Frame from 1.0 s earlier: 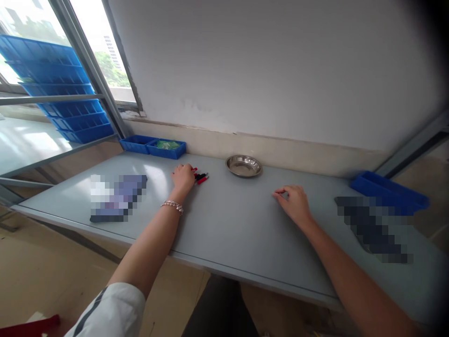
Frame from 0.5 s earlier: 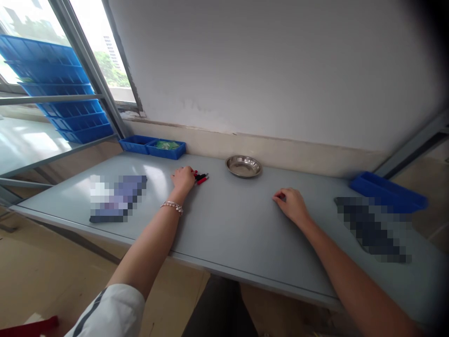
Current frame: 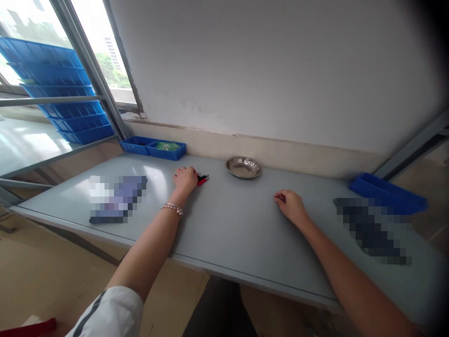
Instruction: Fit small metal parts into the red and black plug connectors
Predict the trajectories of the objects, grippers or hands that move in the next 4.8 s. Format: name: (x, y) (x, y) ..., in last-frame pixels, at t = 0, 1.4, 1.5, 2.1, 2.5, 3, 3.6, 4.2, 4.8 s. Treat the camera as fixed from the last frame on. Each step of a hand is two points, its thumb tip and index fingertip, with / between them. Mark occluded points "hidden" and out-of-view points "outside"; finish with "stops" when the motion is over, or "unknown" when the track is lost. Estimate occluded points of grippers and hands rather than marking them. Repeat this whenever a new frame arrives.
red plug connector: (202, 182) hidden hidden hidden (226, 181) (249, 197) (252, 200) stops
small metal plug insert: (208, 179) hidden hidden hidden (233, 179) (256, 199) (260, 201) stops
left hand: (197, 172)/(195, 174) (205, 181)/(205, 179) (204, 181)/(204, 179) (206, 180)/(205, 182) (229, 183)/(228, 182) (252, 202)/(251, 200) (254, 207)/(252, 201) (255, 203)/(253, 202) (253, 202)/(252, 200)
right hand: (277, 198)/(274, 199) (277, 199)/(273, 200) (277, 199)/(274, 200) (277, 199)/(274, 199) (274, 196)/(274, 195) (259, 200)/(258, 198) (259, 197)/(264, 209) (260, 197)/(262, 205) (262, 197)/(263, 205)

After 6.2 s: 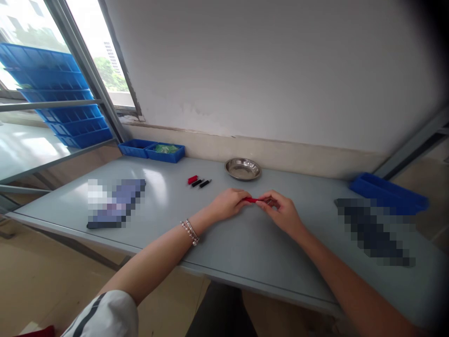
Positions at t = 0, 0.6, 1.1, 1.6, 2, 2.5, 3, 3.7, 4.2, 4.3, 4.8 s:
red plug connector: (251, 199) (252, 197) (251, 197) (251, 197) (251, 197) (251, 197) (251, 197) (250, 197) (216, 162) (199, 160) (177, 170)
small metal plug insert: (259, 199) (269, 192) (275, 189) (274, 193) (275, 197) hidden hidden hidden hidden hidden hidden
left hand: (252, 204)/(251, 203) (250, 201)/(250, 200) (249, 201)/(250, 199) (249, 201)/(250, 199) (249, 201)/(249, 199) (250, 201)/(250, 199) (249, 201)/(249, 199) (249, 201)/(249, 199) (216, 166)/(215, 164) (200, 162)/(199, 161) (177, 174)/(176, 173)
right hand: (259, 203)/(259, 203) (269, 193)/(269, 195) (275, 191)/(274, 190) (271, 193)/(272, 195) (272, 198)/(273, 200) stops

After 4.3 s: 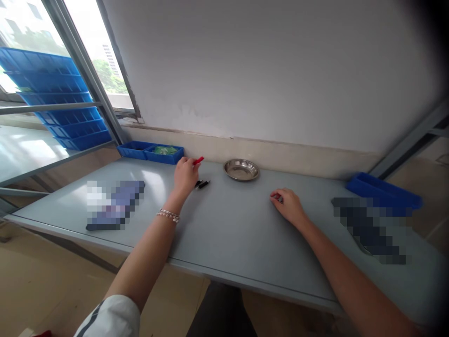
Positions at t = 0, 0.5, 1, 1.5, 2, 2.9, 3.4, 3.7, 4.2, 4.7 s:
red plug connector: (198, 161) (177, 172) (182, 178) (189, 179) (194, 177) (196, 178) hidden hidden hidden hidden
black plug connector: (203, 184) (203, 184) (203, 184) (203, 184) (203, 184) (203, 184) (204, 184) (205, 184) (205, 183) (215, 185)
small metal plug insert: (209, 182) (209, 182) (209, 182) (209, 182) (209, 182) (209, 182) hidden hidden hidden (221, 183)
left hand: (199, 163)/(199, 162) (177, 176)/(176, 174) (181, 180)/(180, 178) (189, 182)/(186, 180) (194, 177)/(193, 175) (198, 178)/(196, 178) (214, 192)/(211, 189) (209, 187)/(209, 185) (203, 186)/(202, 183) (214, 189)/(213, 187)

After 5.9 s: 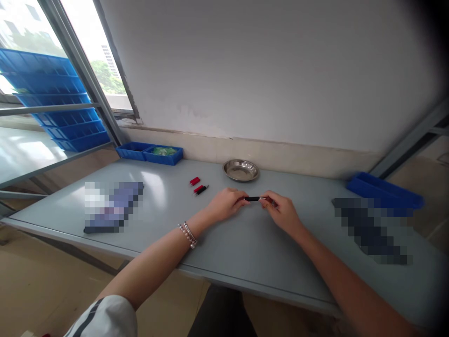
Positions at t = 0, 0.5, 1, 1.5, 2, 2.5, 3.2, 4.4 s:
small metal plug insert: (261, 198) (261, 200) (261, 197) (261, 198) (260, 199) (261, 197) (274, 190) (270, 197)
right hand: (261, 200)/(260, 205) (260, 199)/(262, 202) (261, 196)/(261, 202) (260, 199)/(261, 200) (259, 200)/(262, 199) (261, 200)/(261, 197) (272, 192)/(273, 191) (270, 198)/(269, 199)

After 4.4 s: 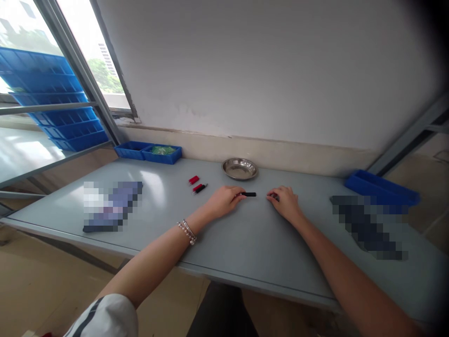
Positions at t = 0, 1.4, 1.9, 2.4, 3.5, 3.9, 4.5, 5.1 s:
black plug connector: (249, 194) (189, 176) (192, 176) (193, 180) stops
black plug connector: (201, 188) (201, 188) (201, 188) hidden (230, 187) (245, 199) (250, 198) (249, 197)
small metal plug insert: (206, 185) (206, 185) (206, 185) hidden (236, 185) (244, 190) (258, 198) (258, 197)
left hand: (245, 197)/(246, 196) (187, 177)/(188, 178) (198, 175)/(194, 175) (212, 187)/(211, 184) (237, 189)/(236, 188) (255, 207)/(252, 202) (248, 201)/(248, 200) (247, 199)/(248, 198)
right hand: (269, 197)/(268, 197) (270, 198)/(269, 198) (270, 198)/(269, 197) (270, 198)/(269, 198) (262, 193)/(262, 194) (252, 200)/(253, 211) (257, 200)/(257, 204) (258, 196)/(258, 207)

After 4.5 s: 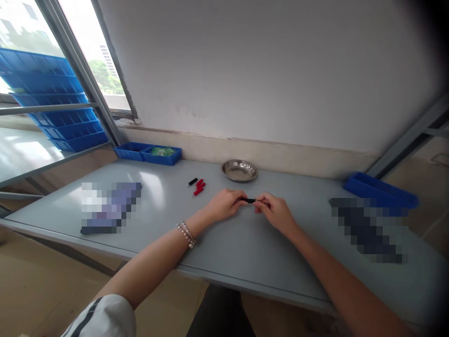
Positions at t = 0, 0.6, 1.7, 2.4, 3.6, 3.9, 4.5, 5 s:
black plug connector: (249, 200) (248, 199) (226, 176) (186, 174) hidden hidden (187, 182) (187, 182)
small metal plug insert: (257, 200) (257, 199) (266, 193) (265, 193) hidden hidden hidden (266, 199)
left hand: (247, 203)/(247, 202) (247, 201)/(247, 200) (224, 179)/(223, 177) (185, 176)/(185, 176) (192, 179)/(193, 178) (207, 181)/(208, 180) (207, 186)/(207, 185) (200, 189)/(204, 189)
right hand: (256, 202)/(257, 206) (257, 198)/(257, 210) (265, 196)/(263, 194) (265, 195)/(263, 194) (265, 199)/(265, 199) (266, 199)/(265, 199) (267, 200)/(266, 199) (269, 203)/(278, 196)

